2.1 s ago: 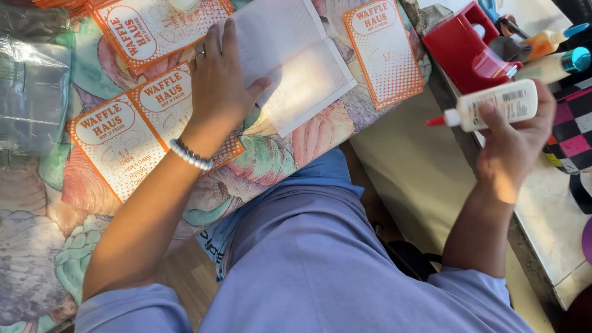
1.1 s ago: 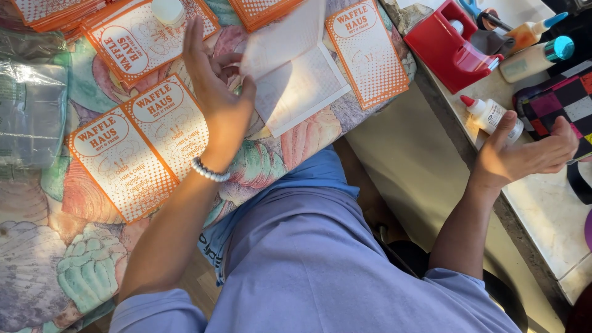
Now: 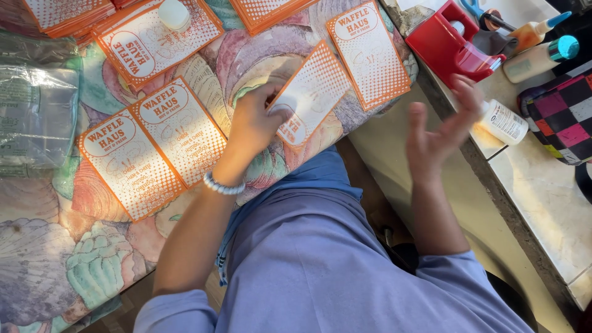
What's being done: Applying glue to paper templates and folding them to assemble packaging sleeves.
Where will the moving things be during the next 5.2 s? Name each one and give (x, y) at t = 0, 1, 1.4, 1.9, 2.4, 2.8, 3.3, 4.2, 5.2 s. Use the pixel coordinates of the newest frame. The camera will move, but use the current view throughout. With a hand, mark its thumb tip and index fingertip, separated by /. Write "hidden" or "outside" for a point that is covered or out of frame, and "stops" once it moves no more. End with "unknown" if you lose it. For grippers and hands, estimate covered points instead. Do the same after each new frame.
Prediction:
orange and white Waffle Haus paper sleeve: (309, 94) (302, 137) (295, 138) (296, 137) (272, 146) (293, 132) (297, 126) (285, 133) (314, 155)
left hand: (285, 114)/(290, 92) (269, 128)/(268, 123) (262, 129)/(256, 132) (260, 132)/(257, 132) (277, 144)/(260, 120) (213, 129)/(213, 127) (219, 122)/(215, 120) (281, 159)/(268, 128) (283, 173)/(269, 145)
right hand: (419, 103)/(456, 84) (327, 122)/(392, 64) (295, 132)/(309, 91) (315, 106)/(321, 106) (282, 138)/(306, 63) (345, 115)/(420, 33) (343, 95)/(397, 39) (266, 150)/(262, 121) (328, 165)/(363, 126)

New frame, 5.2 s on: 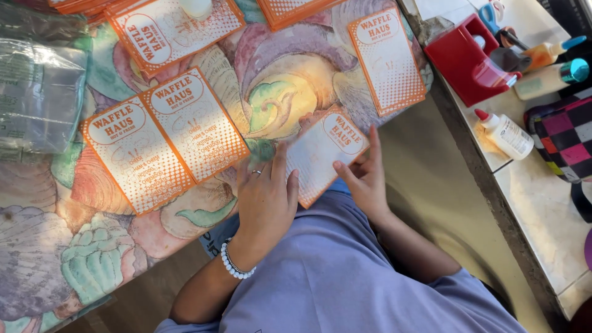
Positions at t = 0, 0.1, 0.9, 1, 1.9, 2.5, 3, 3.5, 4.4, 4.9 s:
orange and white Waffle Haus paper sleeve: (325, 155) (330, 158) (389, 68) (391, 67) (389, 42) (366, 60) stops
small stack of Waffle Haus paper sleeves: (388, 61) (388, 61) (388, 61) (388, 61) (390, 33) hidden hidden hidden hidden hidden
orange and white Waffle Haus paper sleeve: (195, 125) (195, 125) (195, 125) (195, 125) (195, 125) (195, 125) (191, 130) (249, 112) (240, 87) (262, 75)
left hand: (296, 171)/(284, 142) (296, 173)/(291, 145) (382, 72)/(359, 54) (381, 72)/(357, 55) (367, 64)/(365, 44) (233, 175)/(218, 149) (222, 168)/(220, 162) (274, 134)/(274, 132) (255, 150)/(270, 136) (258, 172)/(255, 164)
right hand: (337, 166)/(375, 129) (338, 157)/(376, 118) (396, 60)/(435, 27) (398, 64)/(432, 31) (385, 62)/(399, 30) (315, 110)/(326, 77) (253, 139)/(248, 112) (298, 109)/(312, 80) (265, 132)/(276, 77) (308, 90)/(312, 60)

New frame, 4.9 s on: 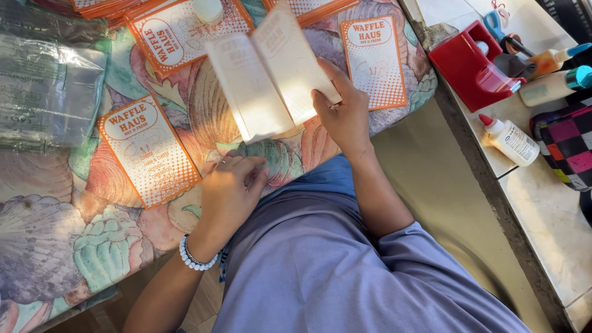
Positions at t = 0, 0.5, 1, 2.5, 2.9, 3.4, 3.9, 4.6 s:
white glue bottle with red nozzle: (512, 142) (512, 142) (502, 133) (334, 115) (313, 129) (319, 129) (338, 118) (337, 126)
orange and white Waffle Haus paper sleeve: (273, 76) (275, 80) (281, 81) (284, 82) stops
left hand: (266, 170)/(264, 162) (262, 121)/(280, 95) (269, 126)/(287, 104) (267, 140)/(269, 98) (268, 145)/(267, 99) stops
right hand: (317, 91)/(321, 63) (321, 94)/(307, 78) (484, 124)/(492, 98) (315, 113)/(323, 115) (289, 131)/(305, 120) (294, 130)/(308, 121) (311, 114)/(324, 124) (314, 125)/(336, 126)

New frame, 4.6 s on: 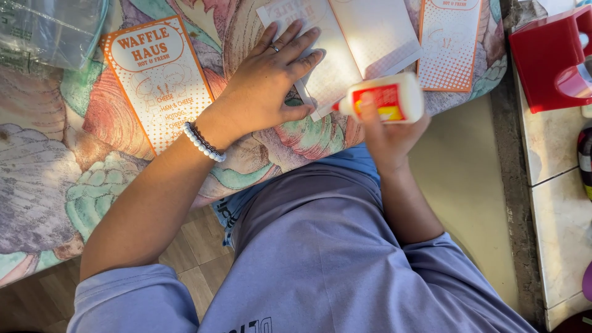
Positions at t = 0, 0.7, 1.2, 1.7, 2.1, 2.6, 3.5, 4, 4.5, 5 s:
white glue bottle with red nozzle: (384, 101) (419, 83) (463, 75) (488, 80) (494, 80) (490, 79) (496, 79) (477, 79) (474, 78) (472, 78)
orange and white Waffle Haus paper sleeve: (340, 37) (338, 41) (339, 38) (326, 14) (318, 9) (326, 21) stops
left hand: (310, 110)/(320, 55) (307, 111)/(319, 56) (309, 115)/(321, 55) (304, 82)/(296, 43) (301, 87)/(306, 59) (328, 96)/(339, 78) (314, 91)/(318, 70) (317, 88)/(314, 66) (305, 89)/(310, 72) (306, 88)/(311, 74)
right hand: (368, 96)/(392, 102) (408, 72)/(412, 83) (463, 64)/(466, 63) (493, 69)/(497, 65) (504, 67)/(508, 61) (497, 66)/(501, 59) (505, 68)/(505, 63) (475, 69)/(481, 61) (469, 68)/(479, 57) (468, 70)/(478, 59)

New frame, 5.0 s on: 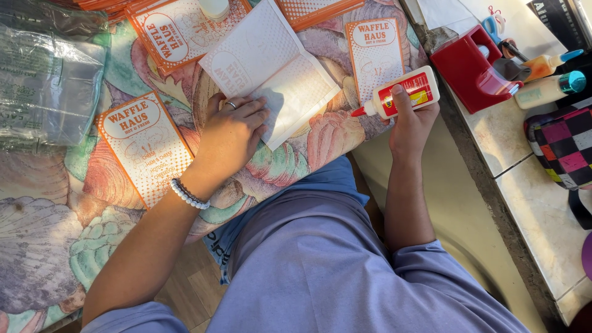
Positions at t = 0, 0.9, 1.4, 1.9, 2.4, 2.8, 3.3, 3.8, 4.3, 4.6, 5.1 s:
white glue bottle with red nozzle: (402, 95) (402, 95) (359, 109) (307, 128) (315, 120) (319, 116) (329, 109) (325, 114) (351, 99) (380, 80) (419, 79)
left hand: (266, 127)/(268, 115) (266, 128)/(271, 114) (275, 131)/(278, 111) (276, 139)/(281, 111) (272, 141)/(279, 109) (273, 141)/(280, 108) (272, 142)/(279, 108) (273, 141)/(280, 108) (273, 142)/(280, 109) (273, 142)/(280, 108) (277, 137)/(267, 99)
right hand: (395, 90)/(404, 79) (396, 89)/(403, 79) (338, 123)/(357, 102) (292, 136)/(305, 120) (303, 120)/(315, 128) (309, 116)/(318, 122) (321, 107)/(328, 107) (317, 112)/(323, 113) (347, 93)/(353, 92) (373, 73)/(386, 65) (417, 74)/(419, 69)

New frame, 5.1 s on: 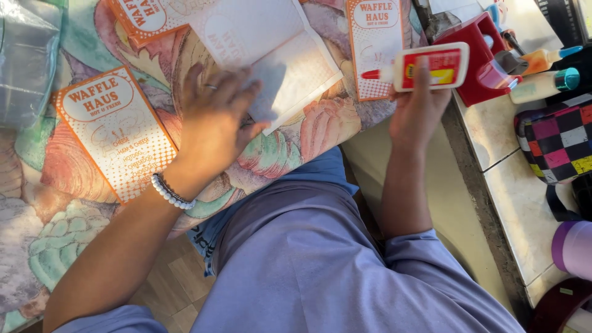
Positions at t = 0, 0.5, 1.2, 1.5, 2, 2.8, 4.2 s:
white glue bottle with red nozzle: (425, 69) (522, 130) (508, 136) (495, 135) (496, 138) (516, 148) (516, 148)
orange and white Waffle Haus paper sleeve: (266, 56) (274, 51) (294, 81) (294, 82) (290, 83) (323, 69) (316, 104)
left hand: (268, 126)/(258, 83) (239, 76)/(182, 9) (280, 128)/(269, 110) (275, 88)/(264, 63) (275, 87)/(261, 56) (299, 76)/(282, 77) (304, 81)/(299, 85)
right hand: (420, 63)/(422, 57) (520, 118)/(547, 128) (510, 125)/(552, 141) (498, 129)/(494, 166) (481, 142)/(512, 150) (380, 84)/(440, 35) (365, 82)/(365, 82)

